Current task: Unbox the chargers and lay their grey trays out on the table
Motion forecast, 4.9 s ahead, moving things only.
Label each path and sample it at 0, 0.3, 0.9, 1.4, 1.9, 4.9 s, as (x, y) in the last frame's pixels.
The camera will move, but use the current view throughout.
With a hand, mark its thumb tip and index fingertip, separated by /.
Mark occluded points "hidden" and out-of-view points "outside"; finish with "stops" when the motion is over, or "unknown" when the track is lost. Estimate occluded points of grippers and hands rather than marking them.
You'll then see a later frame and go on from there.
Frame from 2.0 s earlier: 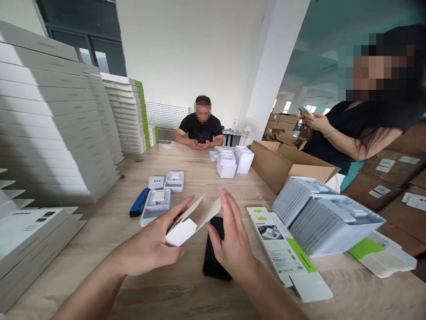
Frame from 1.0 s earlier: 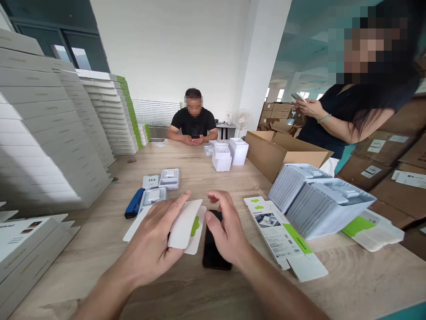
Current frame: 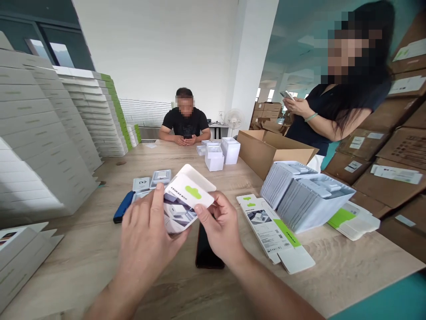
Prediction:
white and green charger box: (181, 203) (186, 212) (169, 251) (190, 207) (187, 209) (183, 229)
small white paper leaflet: (141, 183) (141, 183) (141, 183) (141, 183) (141, 183) (132, 187)
left hand: (183, 221)/(160, 183) (178, 230)/(173, 190) (169, 256)/(179, 196) (179, 219)/(175, 191) (175, 210)/(182, 202) (145, 292)/(179, 256)
right hand: (203, 204)/(203, 198) (215, 200)/(212, 186) (211, 216)/(202, 210) (207, 214)/(189, 211) (209, 206)/(202, 195) (143, 185)/(143, 187)

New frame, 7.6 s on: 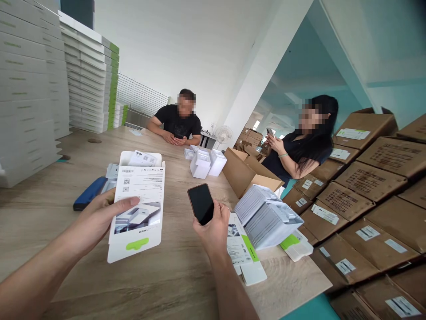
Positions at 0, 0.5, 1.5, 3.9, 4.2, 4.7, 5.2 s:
white and green charger box: (138, 208) (139, 212) (140, 212) (155, 263) (163, 264) (162, 225) (162, 204)
black smartphone: (202, 205) (211, 201) (212, 201) hidden (135, 204) outside outside
left hand: (140, 199)/(143, 189) (142, 200)/(144, 189) (143, 202)/(145, 191) (131, 277)/(164, 248) outside/(153, 279) unknown
right hand: (200, 218)/(211, 199) (205, 214)/(222, 195) (206, 212)/(222, 197) unknown

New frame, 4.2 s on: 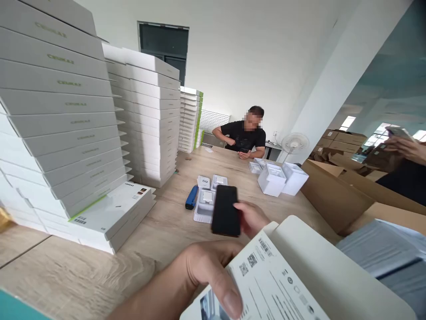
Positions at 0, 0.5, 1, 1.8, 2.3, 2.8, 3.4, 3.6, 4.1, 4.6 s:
white and green charger box: (286, 284) (265, 241) (254, 218) outside (269, 243) (263, 255) (233, 233) (235, 231) (241, 234) (261, 257)
black smartphone: (226, 211) (157, 234) (163, 230) stops
grey tray with white charger: (204, 206) (204, 206) (204, 206) (204, 206) (210, 209) (236, 221) (275, 240) (271, 239) (268, 228) (265, 214)
right hand: (222, 201)/(220, 204) (161, 228)/(168, 216) (276, 215)/(265, 213) (236, 219)/(231, 211) (213, 215)/(208, 205) unknown

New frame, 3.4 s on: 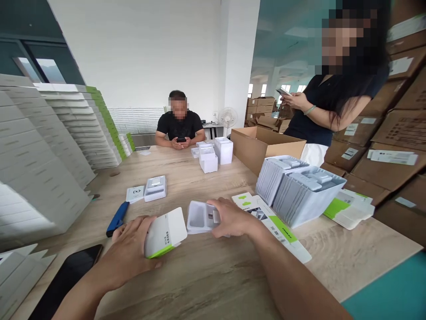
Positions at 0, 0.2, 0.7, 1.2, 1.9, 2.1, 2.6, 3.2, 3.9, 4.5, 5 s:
white and green charger box: (164, 235) (166, 231) (166, 233) (172, 251) (167, 273) (162, 279) (173, 242) (172, 241) (160, 227) outside outside
grey tray with white charger: (203, 217) (196, 220) (185, 214) (170, 206) hidden hidden hidden hidden hidden hidden hidden
left hand: (158, 256)/(158, 221) (158, 255)/(158, 218) (161, 260)/(164, 213) (163, 225)/(160, 204) (169, 228)/(170, 217) (172, 231)/(170, 228) (181, 251)/(170, 217) (175, 248)/(169, 214) (167, 240)/(150, 199) outside outside
right hand: (215, 237)/(206, 206) (206, 242)/(196, 206) (188, 233)/(187, 195) (184, 218)/(186, 197) (186, 214)/(183, 211) (184, 218)/(186, 225) (182, 215)/(187, 216) (185, 218)/(182, 218) (181, 234)/(174, 219) (177, 256)/(166, 251) (180, 257)/(171, 259)

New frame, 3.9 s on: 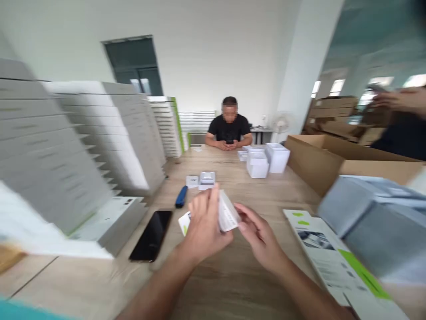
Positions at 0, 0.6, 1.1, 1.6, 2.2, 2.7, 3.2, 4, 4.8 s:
white and green charger box: (214, 213) (123, 200) stops
white and green charger box: (333, 262) (333, 262) (333, 262) (333, 262) (320, 252) (314, 246) (215, 228) (223, 221) (223, 215)
left hand: (222, 226)/(216, 187) (90, 236)/(68, 235) (69, 250)/(116, 232) unknown
right hand: (235, 225)/(230, 210) (226, 243)/(216, 235) (228, 245)/(219, 244) (229, 247)/(220, 243) (311, 261)/(322, 244) (330, 263)/(324, 265) (225, 209)/(228, 204) (233, 224)/(232, 229) (239, 216)/(235, 193)

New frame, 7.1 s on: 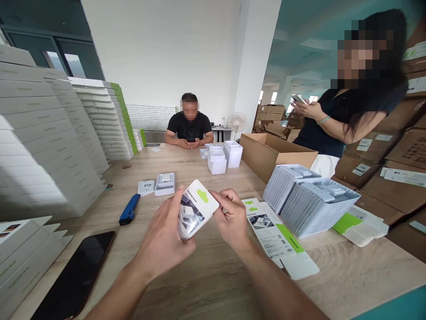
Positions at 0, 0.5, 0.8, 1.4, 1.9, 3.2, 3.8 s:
white and green charger box: (193, 212) (182, 219) (174, 245) (194, 208) (196, 208) (196, 230) (190, 239)
left hand: (185, 233)/(183, 187) (181, 237)/(175, 186) (177, 242)/(186, 194) (185, 208)/(187, 201) (184, 207)/(188, 200) (187, 226)/(188, 196) (188, 230)/(195, 224)
right hand: (216, 203)/(207, 192) (213, 202)/(203, 196) (213, 211)/(209, 205) (207, 209)/(198, 206) (213, 202)/(204, 198) (213, 194)/(213, 203) (181, 187)/(181, 190)

